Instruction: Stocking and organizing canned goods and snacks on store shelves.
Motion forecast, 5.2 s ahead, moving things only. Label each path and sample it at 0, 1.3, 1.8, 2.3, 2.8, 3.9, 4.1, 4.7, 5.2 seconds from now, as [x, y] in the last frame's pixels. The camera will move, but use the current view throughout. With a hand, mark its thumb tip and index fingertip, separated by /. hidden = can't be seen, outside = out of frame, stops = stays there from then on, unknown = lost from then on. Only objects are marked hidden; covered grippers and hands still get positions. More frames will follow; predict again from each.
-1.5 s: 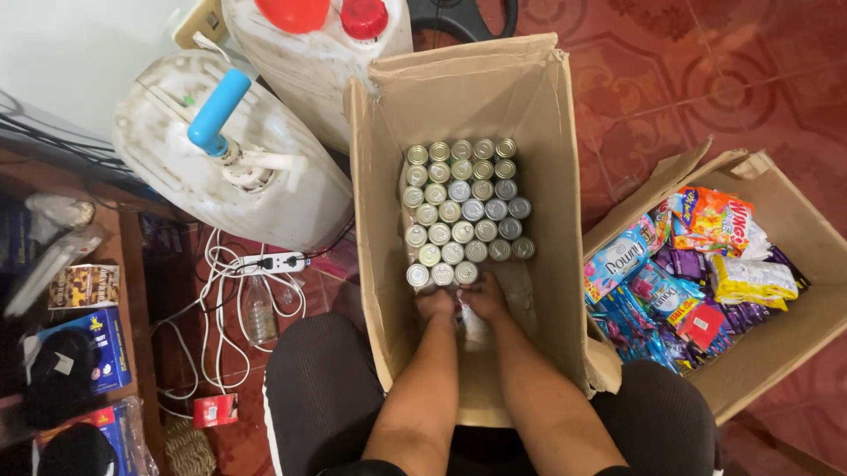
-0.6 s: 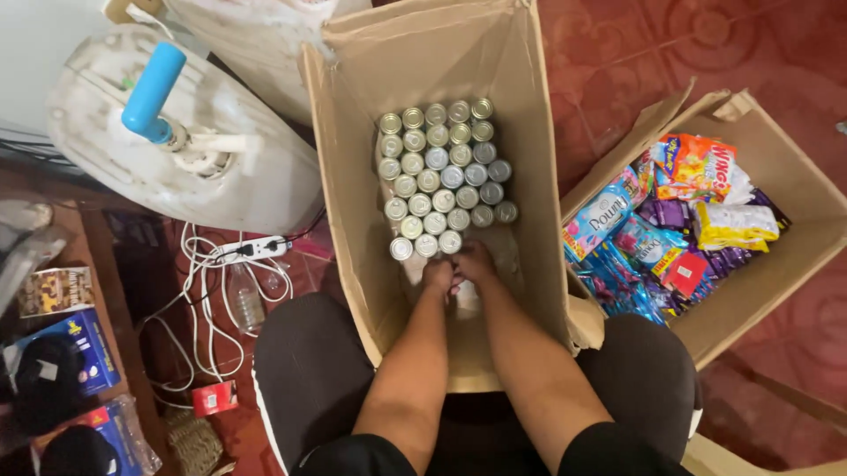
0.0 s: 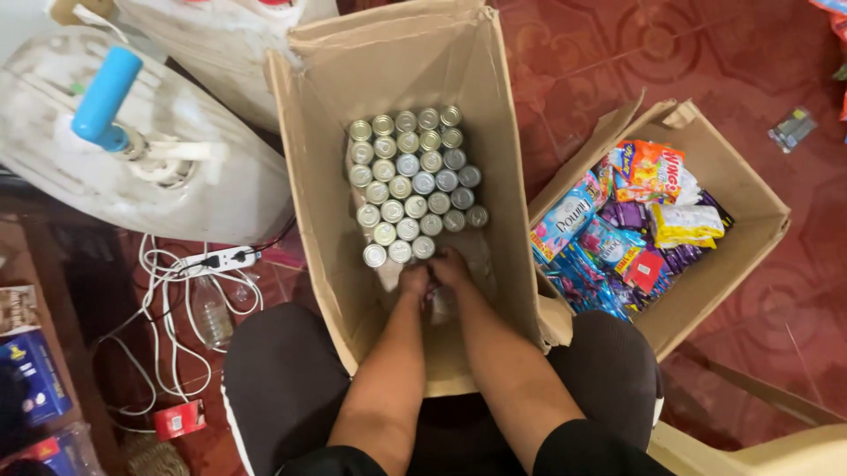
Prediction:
left hand: [428, 266]/[431, 268] [361, 354]/[427, 360] unknown
right hand: [427, 260]/[430, 254] [417, 387]/[348, 395] unknown

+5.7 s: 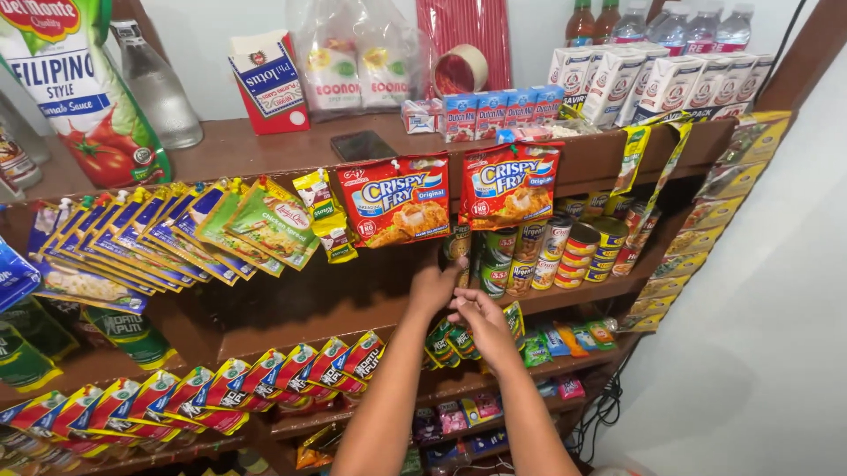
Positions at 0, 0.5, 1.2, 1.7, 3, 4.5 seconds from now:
green Fresca tuna can: [458, 245] [455, 289] [389, 403] [436, 475] outside outside
green Fresca tuna can: [459, 275] [465, 347] [430, 462] outside outside outside
left hand: [465, 259]/[443, 237] [467, 326]/[456, 307] [407, 388]/[421, 367] [446, 449]/[472, 430] outside outside
right hand: [464, 298]/[455, 291] [480, 317]/[460, 304] [443, 425]/[428, 404] outside/[487, 465] outside outside

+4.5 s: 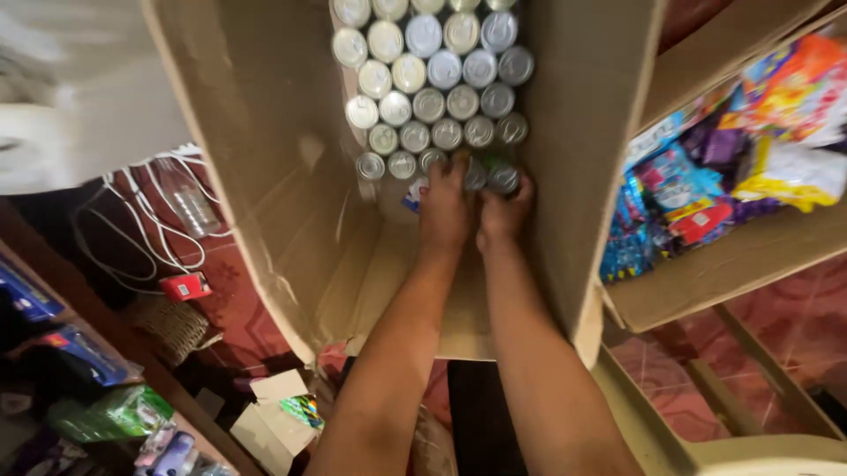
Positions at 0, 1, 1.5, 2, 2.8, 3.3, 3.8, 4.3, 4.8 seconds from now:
green Fresca tuna can: [472, 173] [504, 187] stops
green Fresca tuna can: [502, 177] [539, 184] stops
left hand: [469, 191]/[465, 149] [484, 300]/[471, 276] outside unknown
right hand: [477, 187]/[513, 170] [505, 304]/[491, 272] unknown

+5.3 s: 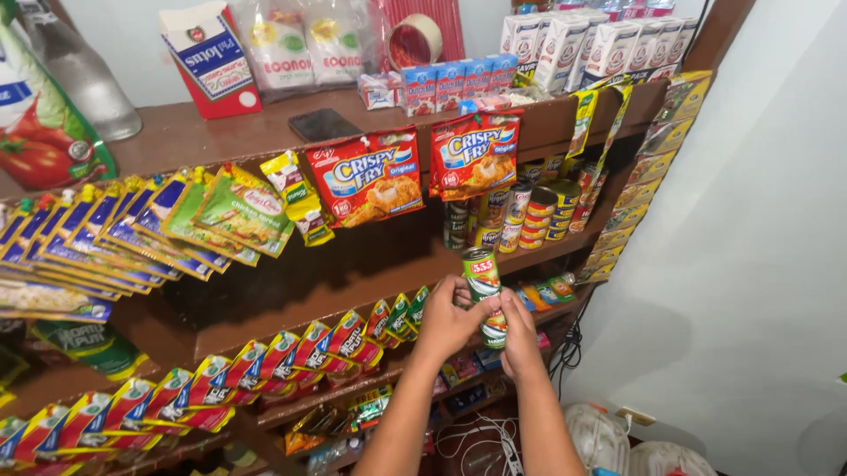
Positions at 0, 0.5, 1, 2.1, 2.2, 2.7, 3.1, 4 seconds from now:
green 555 sardines can: [482, 274] [483, 295] [533, 362] [652, 440] [662, 449] outside outside outside
green 555 sardines can: [494, 324] [509, 351] [584, 354] [705, 450] [717, 461] outside outside outside
left hand: [494, 303]/[473, 288] [467, 289]/[488, 285] [522, 352]/[542, 346] [656, 432]/[682, 432] [666, 440]/[692, 444] [687, 458]/[719, 475] outside outside
right hand: [508, 293]/[487, 287] [529, 324]/[503, 324] [622, 355]/[591, 345] [782, 474]/[742, 456] outside/[754, 466] outside outside outside

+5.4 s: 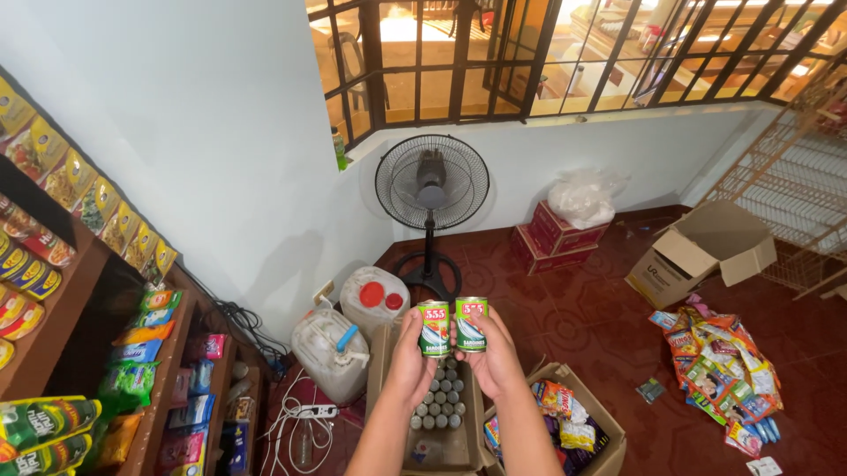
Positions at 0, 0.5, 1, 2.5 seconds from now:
green 555 sardines can: [434, 328] [433, 339] [435, 356] [388, 438]
green 555 sardines can: [471, 324] [468, 333] [471, 352] [404, 445]
left hand: [414, 311]/[435, 307] [414, 321]/[432, 318] [418, 344]/[432, 339] [393, 444]/[384, 431]
right hand: [476, 312]/[464, 308] [472, 320]/[461, 319] [473, 341]/[465, 336] [400, 450]/[409, 437]

